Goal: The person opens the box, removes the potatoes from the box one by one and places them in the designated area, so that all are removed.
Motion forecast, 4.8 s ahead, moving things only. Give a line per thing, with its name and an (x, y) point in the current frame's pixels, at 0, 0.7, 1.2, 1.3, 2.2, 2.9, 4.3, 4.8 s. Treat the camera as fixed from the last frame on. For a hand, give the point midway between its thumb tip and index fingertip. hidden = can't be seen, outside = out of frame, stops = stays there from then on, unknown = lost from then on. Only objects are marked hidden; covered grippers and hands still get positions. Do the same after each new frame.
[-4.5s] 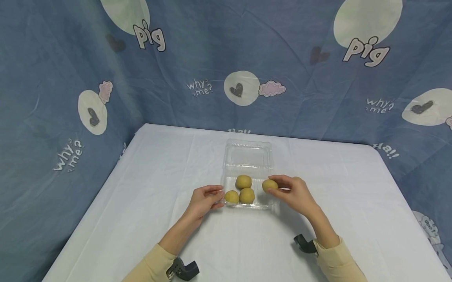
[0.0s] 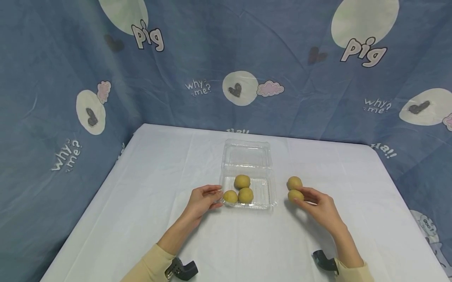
small yellow potato: (296, 196) (300, 194) (301, 194) (302, 194) (305, 193) (308, 192) (310, 188) (310, 187)
right hand: (288, 194) (292, 192) (294, 191) (294, 192) (297, 190) (301, 188) (303, 184) (303, 182)

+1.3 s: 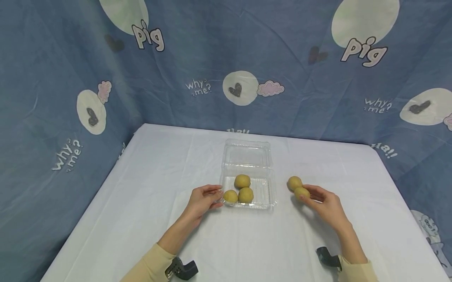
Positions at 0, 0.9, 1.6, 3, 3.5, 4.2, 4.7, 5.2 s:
small yellow potato: (302, 193) (305, 193) (308, 192) (310, 188) stops
right hand: (294, 191) (298, 190) (301, 188) (303, 184) (303, 182) (305, 181) (305, 180) (315, 189)

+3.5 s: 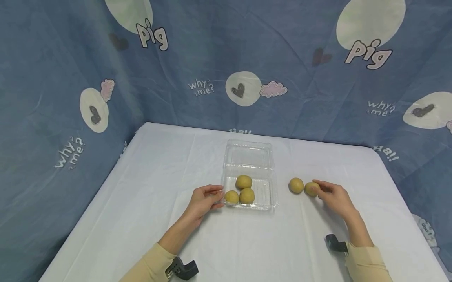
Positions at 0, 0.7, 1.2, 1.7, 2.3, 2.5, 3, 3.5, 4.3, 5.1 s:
right hand: (305, 184) (306, 182) (307, 182) (317, 191) (302, 205) (297, 202) (285, 199) (274, 196) (263, 194) (247, 191)

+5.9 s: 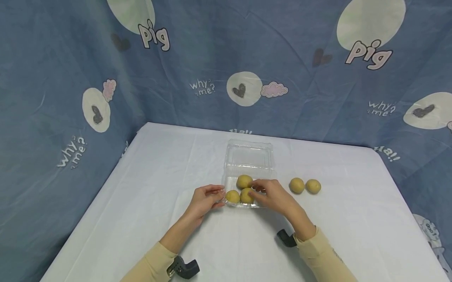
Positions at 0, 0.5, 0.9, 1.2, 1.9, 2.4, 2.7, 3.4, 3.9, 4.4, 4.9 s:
round yellow potato: (247, 196) (247, 195) (248, 196) (248, 195) (252, 193) (256, 193) (259, 193) (267, 193) (272, 195) (276, 195) (282, 196)
right hand: (242, 190) (237, 193) (237, 195) (238, 194) (243, 191) (248, 191) (251, 192) (260, 192) (264, 193) (269, 193) (275, 194)

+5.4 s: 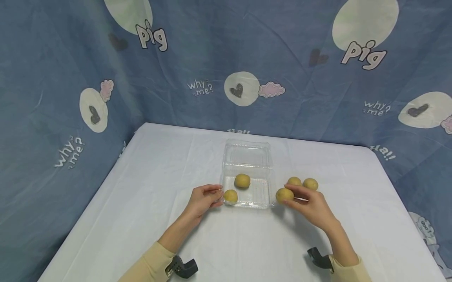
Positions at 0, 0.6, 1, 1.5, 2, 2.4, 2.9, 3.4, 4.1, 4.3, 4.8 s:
round yellow potato: (285, 196) (289, 197) (292, 198) (294, 197) (296, 198) stops
right hand: (278, 194) (283, 194) (285, 195) (286, 195) (288, 196) (290, 196) (293, 195) (299, 198) (301, 209) (299, 212) (286, 216)

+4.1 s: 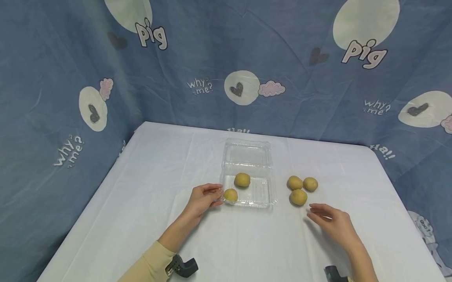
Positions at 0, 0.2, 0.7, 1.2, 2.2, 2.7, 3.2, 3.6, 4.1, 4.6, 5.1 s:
right hand: (301, 209) (299, 211) (286, 215) (277, 214) (264, 204) (254, 199) (247, 191) (243, 183) (239, 178) (237, 174) (235, 177)

